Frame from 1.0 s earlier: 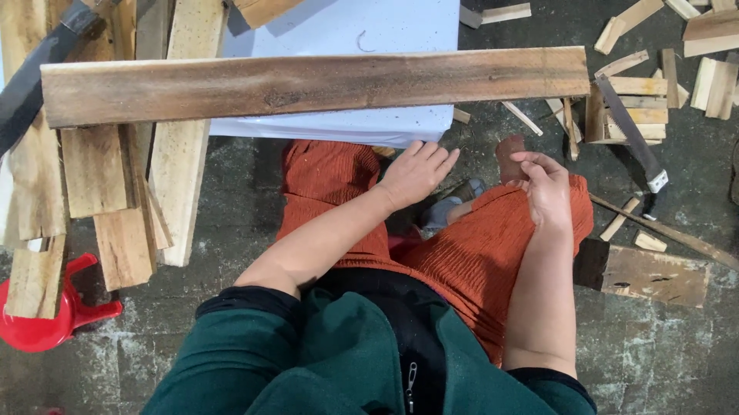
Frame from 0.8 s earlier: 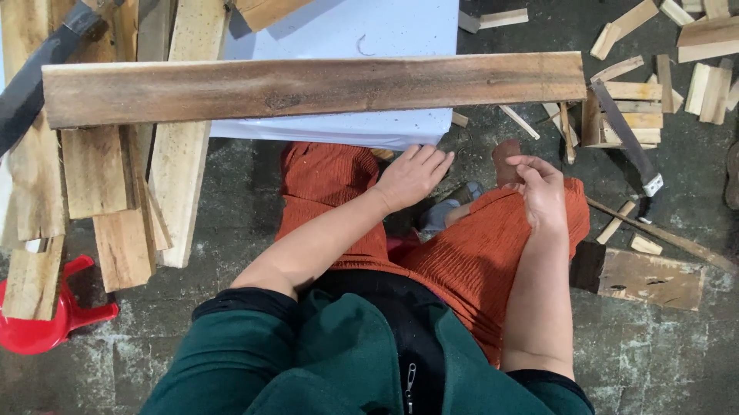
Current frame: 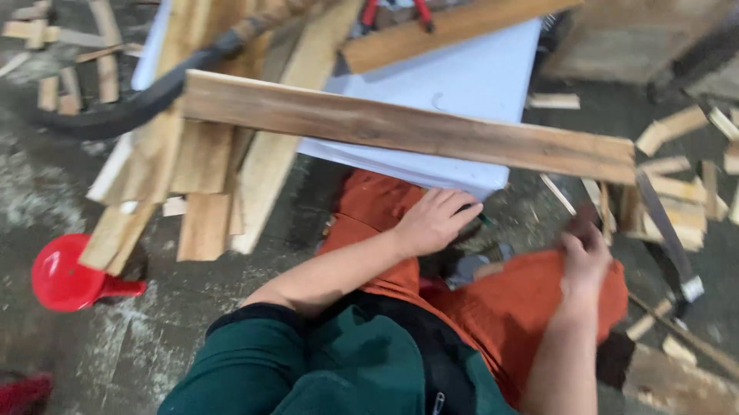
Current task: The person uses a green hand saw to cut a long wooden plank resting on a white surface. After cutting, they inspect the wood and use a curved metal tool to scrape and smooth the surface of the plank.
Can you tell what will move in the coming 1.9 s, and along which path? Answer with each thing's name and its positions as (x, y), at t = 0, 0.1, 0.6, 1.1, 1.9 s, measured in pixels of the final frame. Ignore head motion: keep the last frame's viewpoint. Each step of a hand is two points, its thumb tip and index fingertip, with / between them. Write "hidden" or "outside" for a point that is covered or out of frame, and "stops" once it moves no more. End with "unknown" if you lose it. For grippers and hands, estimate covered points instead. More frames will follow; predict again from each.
long brown wooden plank: (409, 128) (409, 128) (409, 128) (370, 146) (460, 129)
small piece of brown sandpaper: (581, 221) (594, 225) (501, 134) (486, 133) (339, 179)
left hand: (460, 223)/(477, 205) (432, 223)/(447, 202) (192, 135)/(162, 112) (169, 93)/(201, 94) (285, 161)/(322, 157)
right hand: (567, 237)/(581, 229) (584, 241)/(591, 228) (498, 156)/(500, 134) (480, 154)/(485, 141) (368, 195)/(350, 176)

